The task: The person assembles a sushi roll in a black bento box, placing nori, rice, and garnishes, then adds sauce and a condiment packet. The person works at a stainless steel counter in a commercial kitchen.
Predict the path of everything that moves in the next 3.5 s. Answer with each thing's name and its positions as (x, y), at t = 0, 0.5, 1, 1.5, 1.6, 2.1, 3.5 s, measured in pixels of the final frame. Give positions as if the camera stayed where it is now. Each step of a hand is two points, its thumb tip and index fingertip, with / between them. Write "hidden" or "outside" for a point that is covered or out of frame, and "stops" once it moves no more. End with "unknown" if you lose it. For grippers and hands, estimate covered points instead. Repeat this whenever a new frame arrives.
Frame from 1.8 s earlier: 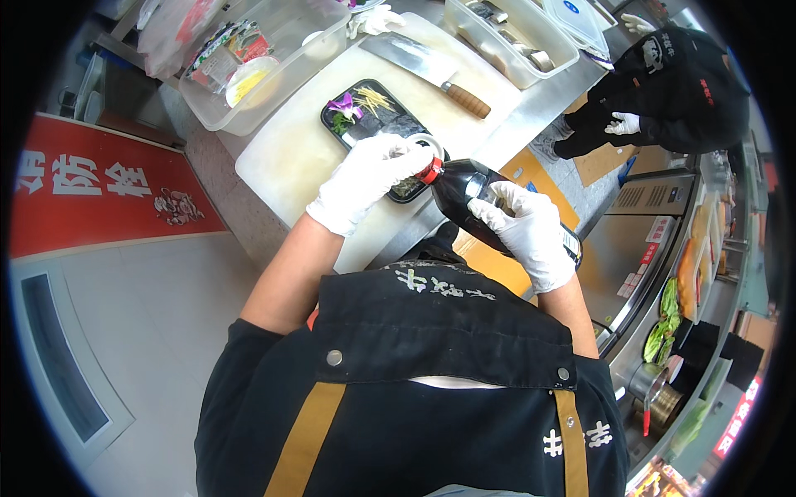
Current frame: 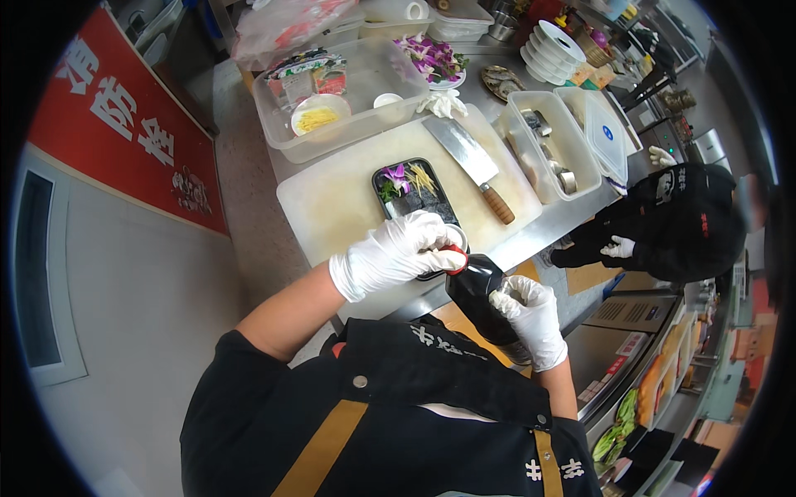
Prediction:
dark soy sauce bottle with red cap: (488, 302) (453, 41) (373, 65) (385, 89) (385, 89) (385, 89) hidden
black tray with nori, garnishes and sauce cup: (417, 209) (417, 209) (417, 209) (417, 209) (417, 209) (420, 221) (547, 400)
left hand: (455, 261)/(456, 246) (367, 225)/(348, 201) (360, 233)/(349, 209) (356, 229)/(348, 205) (354, 228)/(347, 205) (375, 149)/(374, 150) (553, 308)/(547, 306)
right hand: (492, 294)/(499, 296) outside (390, 4)/(389, 15) (486, 100)/(479, 93) (506, 181)/(499, 183) (448, 274)/(442, 284) (533, 436)/(546, 413)

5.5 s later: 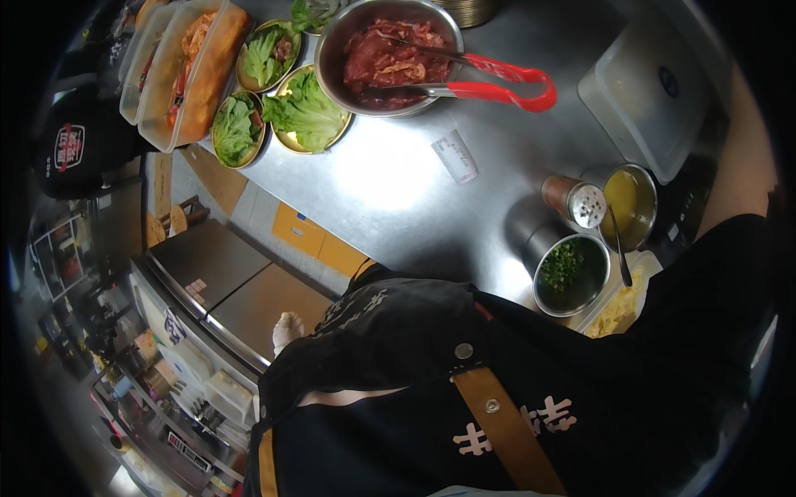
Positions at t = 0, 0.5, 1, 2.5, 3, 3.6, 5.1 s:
left hand: (284, 311)/(291, 313) (291, 254)/(298, 264) (282, 244)/(287, 250) (309, 306)/(308, 305) (295, 324)/(279, 326) (280, 363)/(258, 359) (246, 394)/(238, 394)

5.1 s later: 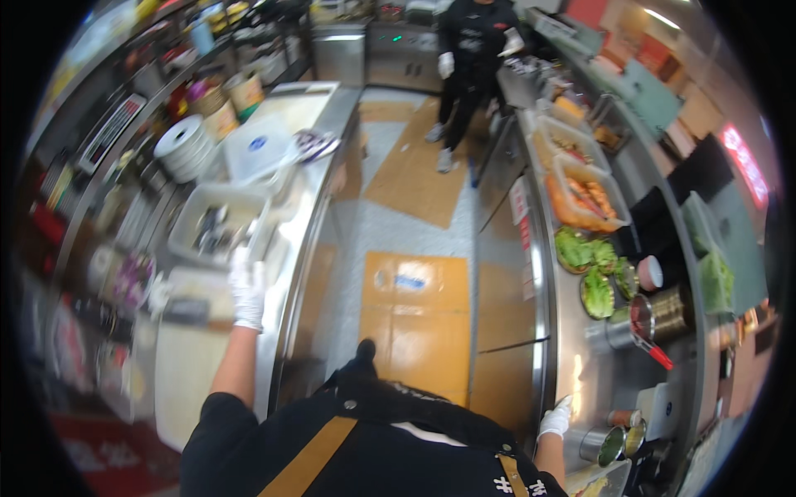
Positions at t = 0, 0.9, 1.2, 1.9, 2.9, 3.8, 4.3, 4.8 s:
clear plastic lid with blue label: (259, 147) (260, 156) (205, 160) (211, 226) (217, 219) stops
left hand: (257, 265)/(248, 250) (235, 178)/(232, 176) (178, 188)/(183, 188) (215, 255)/(197, 267) (231, 238)/(236, 252) (232, 256)/(220, 240) (268, 225)/(259, 192) (284, 247)/(273, 208)
right hand: (552, 411)/(572, 397) (562, 403)/(557, 426) (563, 395)/(570, 411) (564, 385)/(566, 398) (563, 395)/(579, 391) (568, 400)/(576, 405) (571, 402)/(553, 424) (555, 400)/(566, 402)

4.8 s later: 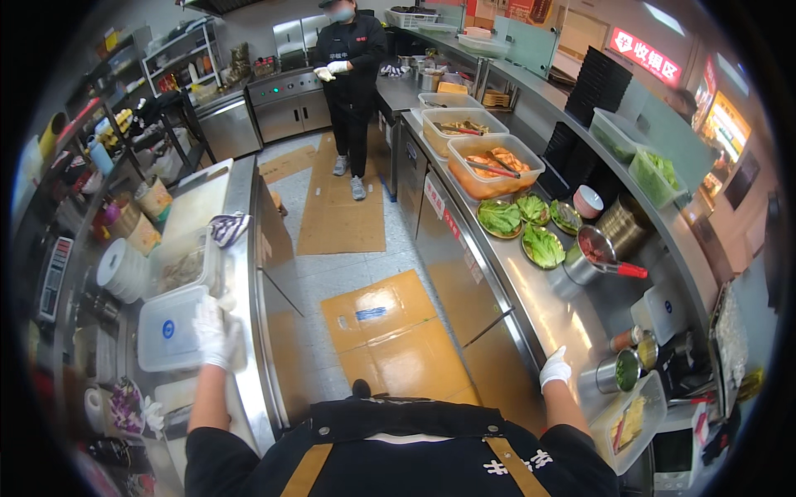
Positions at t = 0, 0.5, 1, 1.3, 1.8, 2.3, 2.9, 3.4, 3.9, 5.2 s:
left hand: (238, 331)/(214, 301) (273, 419)/(250, 395) stops
right hand: (552, 356)/(564, 353) (548, 389)/(563, 362) (551, 396)/(565, 368) unknown

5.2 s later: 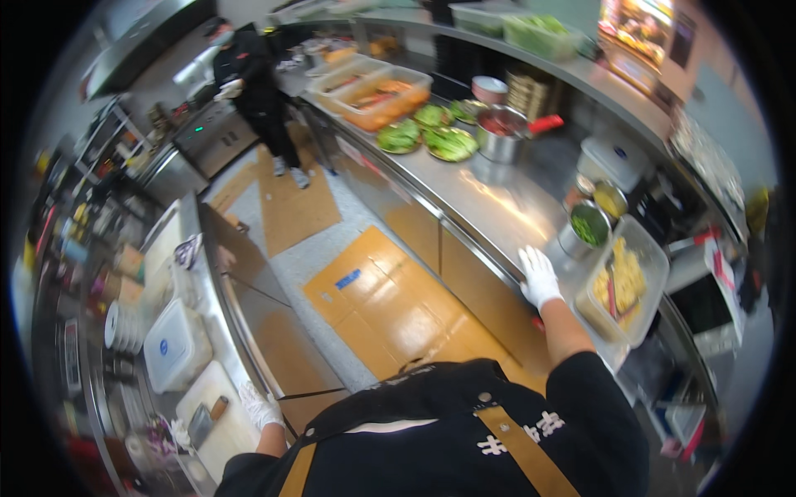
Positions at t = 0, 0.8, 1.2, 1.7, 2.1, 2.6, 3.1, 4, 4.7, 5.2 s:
left hand: (270, 396)/(245, 382) (274, 396)/(249, 383) (273, 392)/(254, 381) (274, 389)/(253, 377) (272, 401)/(252, 398) outside outside outside (274, 493)/(256, 481) (279, 488)/(262, 475)
right hand: (526, 284)/(522, 251) (526, 284)/(526, 249) (533, 282)/(530, 246) (536, 276)/(530, 240) (513, 279)/(504, 248) (305, 458)/(276, 446) (305, 486)/(284, 473) (301, 495)/(281, 482) (321, 474)/(329, 449) (321, 474)/(332, 450)

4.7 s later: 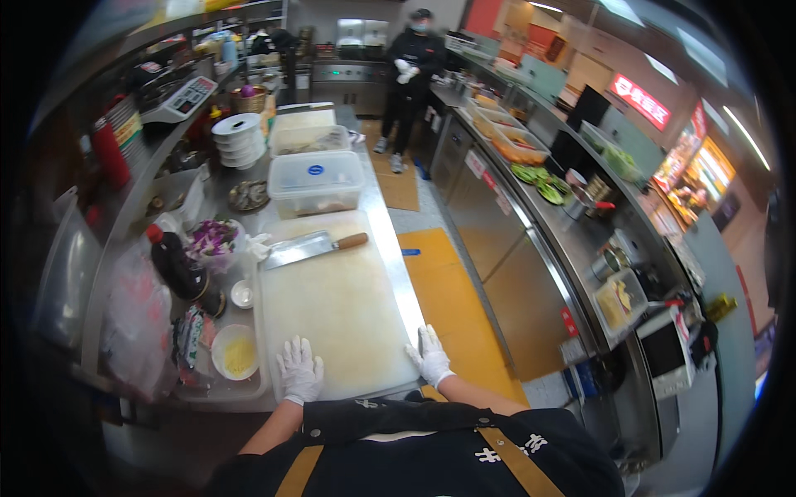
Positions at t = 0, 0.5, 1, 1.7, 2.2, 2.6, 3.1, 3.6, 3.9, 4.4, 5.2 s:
left hand: (319, 364)/(304, 343) (322, 363)/(313, 341) (325, 362)/(317, 341) (323, 359)/(316, 340) (321, 360)/(313, 339) (321, 358)/(314, 338) (319, 357)/(312, 337) (320, 358)/(313, 339) (319, 357)/(312, 337) (190, 418)/(177, 408) (109, 405)/(107, 425)

